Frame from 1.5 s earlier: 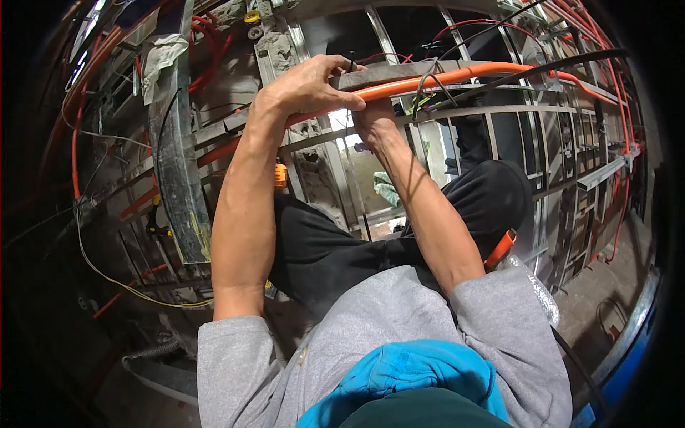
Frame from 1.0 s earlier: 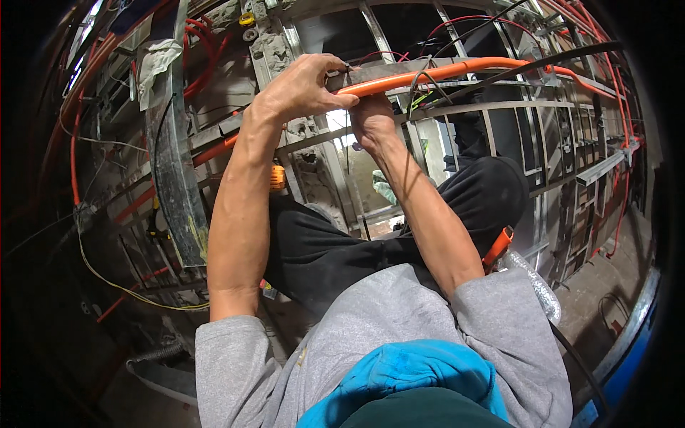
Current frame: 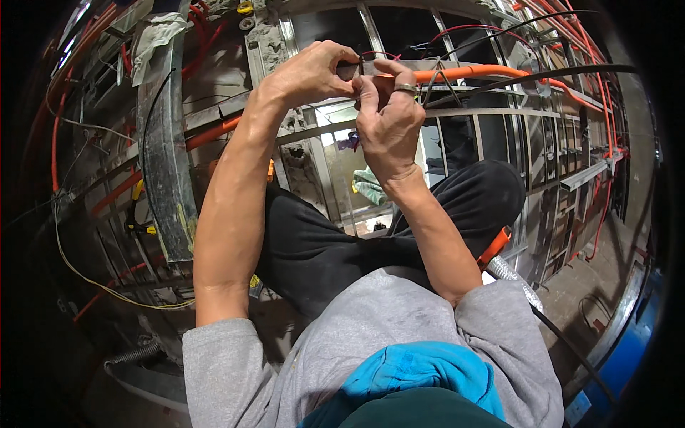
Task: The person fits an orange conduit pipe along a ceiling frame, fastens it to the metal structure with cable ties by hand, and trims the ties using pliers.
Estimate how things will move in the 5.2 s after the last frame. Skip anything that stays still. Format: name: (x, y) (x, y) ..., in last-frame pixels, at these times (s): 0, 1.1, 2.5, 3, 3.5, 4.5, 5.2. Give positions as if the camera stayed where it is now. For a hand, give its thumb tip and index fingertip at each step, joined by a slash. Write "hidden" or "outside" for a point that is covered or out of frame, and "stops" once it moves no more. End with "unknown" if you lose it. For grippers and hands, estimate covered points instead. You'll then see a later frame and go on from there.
black cable tie: (361, 71) (369, 69) (367, 70) (365, 66) (366, 67) (372, 91) (376, 69)
right hand: (368, 79)/(377, 66) (373, 81)/(381, 85) (375, 81)/(383, 88) (373, 78)/(378, 77) (371, 77)/(379, 81) (362, 53)/(373, 50) (377, 45)/(383, 43)

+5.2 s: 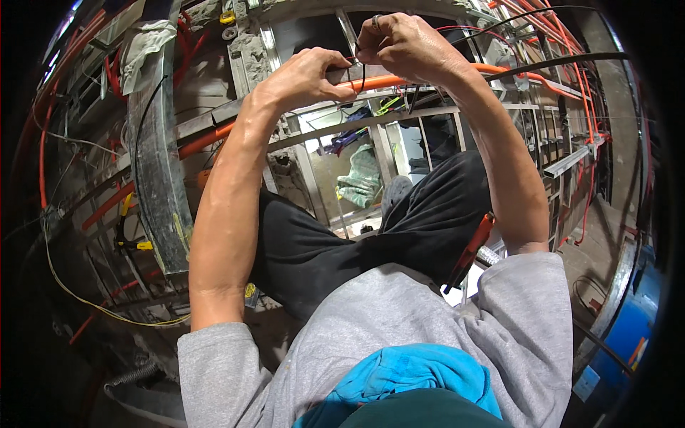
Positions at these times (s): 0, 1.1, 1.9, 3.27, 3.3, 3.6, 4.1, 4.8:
black cable tie: (362, 73) (356, 72) (348, 68) (346, 73) (348, 73) (353, 82) (334, 75) (339, 75)
left hand: (352, 95)/(343, 68) (354, 96)/(341, 63) (356, 100)/(336, 65) (351, 96)/(336, 75) (351, 96)/(337, 74) (348, 100)/(333, 77) (333, 108)/(332, 69) (340, 92)/(343, 75)
right hand: (363, 50)/(368, 48) (364, 28)/(362, 28) (325, 18)/(330, 28) (316, 23)/(321, 28) (317, 24)/(319, 26) (344, 43)/(330, 35) (322, 13)/(326, 28) (333, 34)/(335, 42)

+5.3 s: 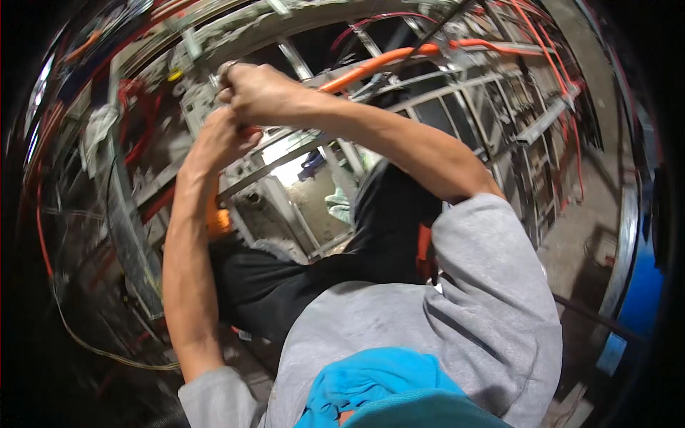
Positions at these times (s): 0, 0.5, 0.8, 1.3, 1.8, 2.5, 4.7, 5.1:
left hand: (265, 128)/(260, 118) (270, 129)/(267, 112) (272, 135)/(267, 117) (275, 127)/(275, 96) (275, 126)/(274, 94) (280, 128)/(276, 101) (222, 255)/(220, 250) (216, 259)/(212, 253)
right hand: (239, 105)/(241, 91) (243, 92)/(244, 86) (259, 87)/(251, 81) (393, 75)/(387, 70) (381, 75)/(378, 71) (338, 30)/(328, 22) (308, 13)/(292, 4) (334, 32)/(314, 18)

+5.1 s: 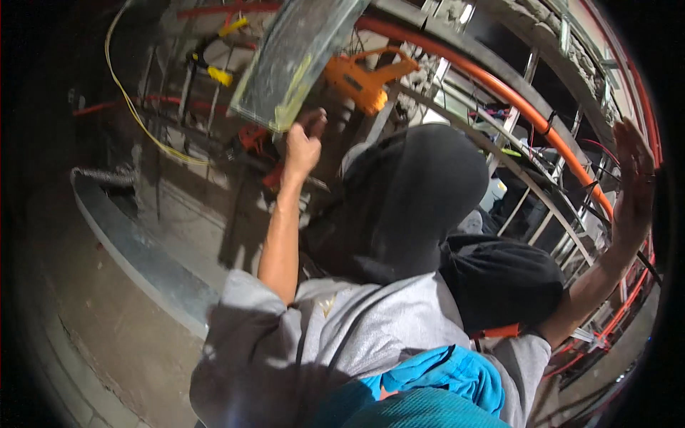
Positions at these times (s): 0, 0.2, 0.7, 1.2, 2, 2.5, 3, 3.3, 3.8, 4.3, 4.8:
black cable tie: outside outside outside outside hidden (598, 325) (574, 288) (574, 293) (541, 302) (501, 311) (520, 332)
left hand: (324, 120)/(325, 111) (331, 170)/(331, 167) (303, 13)/outside (267, 1)/outside unknown
right hand: (626, 158)/(628, 132) (599, 141)/(598, 111) (552, 161)/(554, 140) (547, 147)/(549, 129) (620, 284)/(644, 258) (600, 334)/(605, 327) (585, 297)/(587, 294) (566, 291)/(566, 288) (532, 302)/(533, 298) (489, 314)/(487, 312) (508, 336)/(507, 332)

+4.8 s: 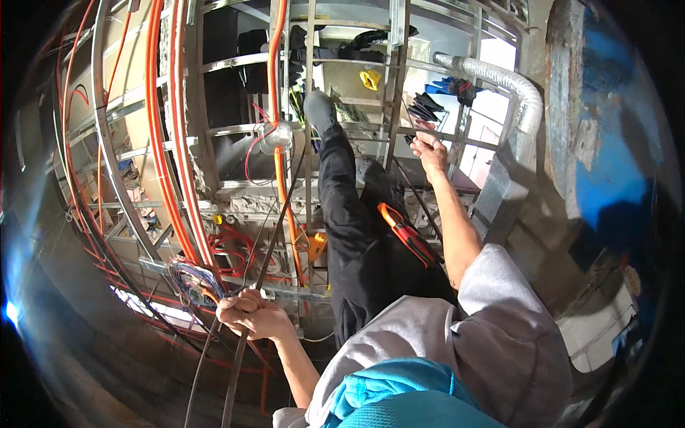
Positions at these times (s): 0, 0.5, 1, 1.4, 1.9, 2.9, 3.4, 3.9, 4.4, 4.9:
black cable tie: (412, 124) (364, 92) (347, 46) (366, 44) (354, 50) (368, 74) (314, 20) (294, 20) (295, 7) outside
left hand: (221, 313)/(236, 306) (233, 310)/(248, 299) (251, 307)/(263, 293) (251, 305)/(250, 293) (266, 129)/(259, 125) (295, 5)/(283, 7) (295, 6)/(284, 7) (260, 14)/(258, 28) (257, 3)/(258, 2) outside
right hand: (417, 140)/(417, 133) (379, 109)/(376, 102) (359, 54)/(355, 51) (385, 62)/(384, 60) (359, 71)/(358, 70) (368, 75)/(364, 75) (336, 26)/(335, 27) (306, 19)/(297, 20) (316, 12)/(310, 10) (306, 6)/(303, 0)

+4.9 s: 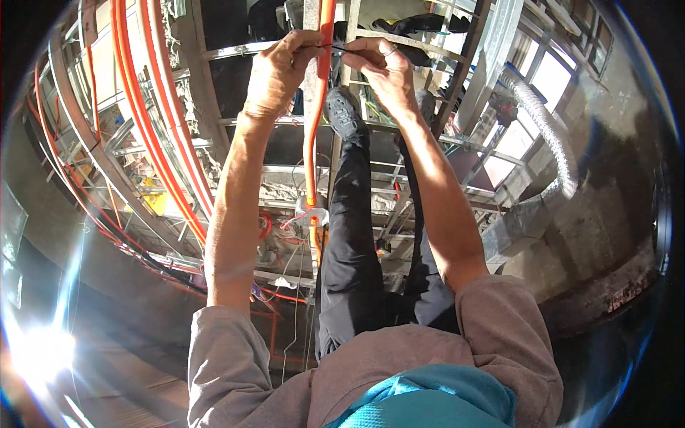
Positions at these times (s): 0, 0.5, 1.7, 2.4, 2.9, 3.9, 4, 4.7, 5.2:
black cable tie: (335, 47) (324, 48) (322, 50) (325, 54) (327, 79) (333, 99) stops
left hand: (318, 49)/(323, 39) (298, 52)/(307, 41) (297, 56)/(306, 44) (303, 59)/(311, 49) (314, 80)/(315, 67) (335, 104)/(309, 83) (335, 104)/(309, 84) (333, 103)/(307, 85) (338, 98)/(314, 86)
right hand: (355, 59)/(352, 50) (343, 59)/(346, 48) (338, 59)/(342, 51) (344, 60)/(339, 50) (349, 84)/(341, 76) (358, 115)/(367, 113) (355, 117)/(366, 115) (341, 127)/(339, 124) (351, 80)/(358, 93)

